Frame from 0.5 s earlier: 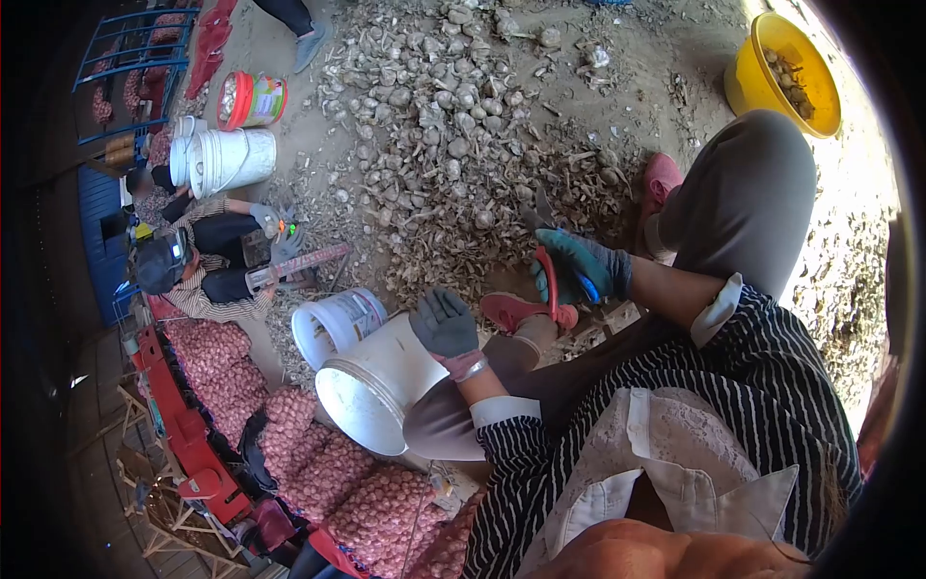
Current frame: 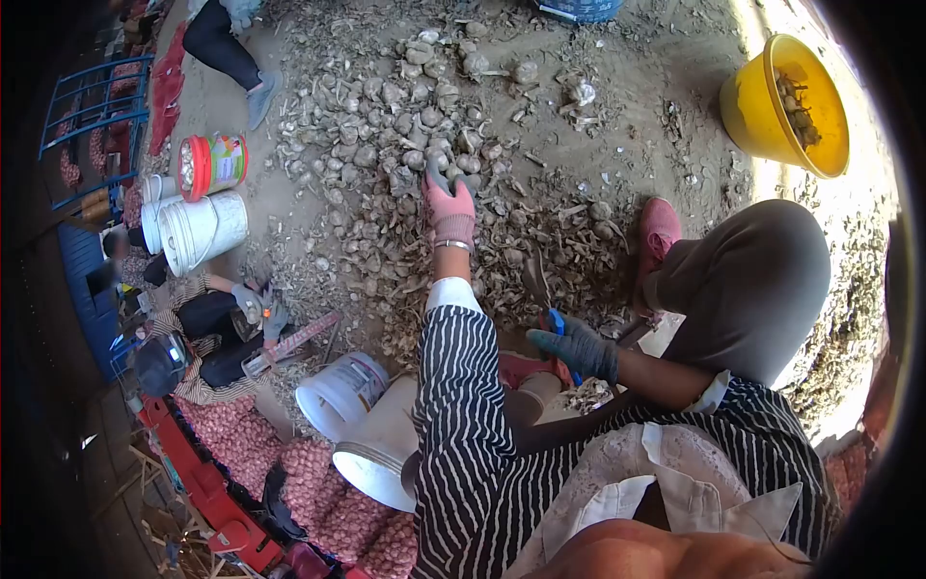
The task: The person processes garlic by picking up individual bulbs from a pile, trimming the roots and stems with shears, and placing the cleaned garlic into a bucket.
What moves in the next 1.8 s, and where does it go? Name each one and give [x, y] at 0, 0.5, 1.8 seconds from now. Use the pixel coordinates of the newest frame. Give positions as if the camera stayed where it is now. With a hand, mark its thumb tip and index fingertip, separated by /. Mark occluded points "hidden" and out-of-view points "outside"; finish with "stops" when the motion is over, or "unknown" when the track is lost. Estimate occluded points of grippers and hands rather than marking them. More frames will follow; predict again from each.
blue-handled shears: [550, 311] [548, 305] [539, 373]
garlic bulb: [438, 162] [446, 191] [475, 384]
left hand: [455, 172]/[424, 155] [459, 194]/[442, 184] [453, 394]/[482, 368]
right hand: [530, 333]/[538, 334] [534, 338]/[547, 319] [560, 384]/[554, 351]

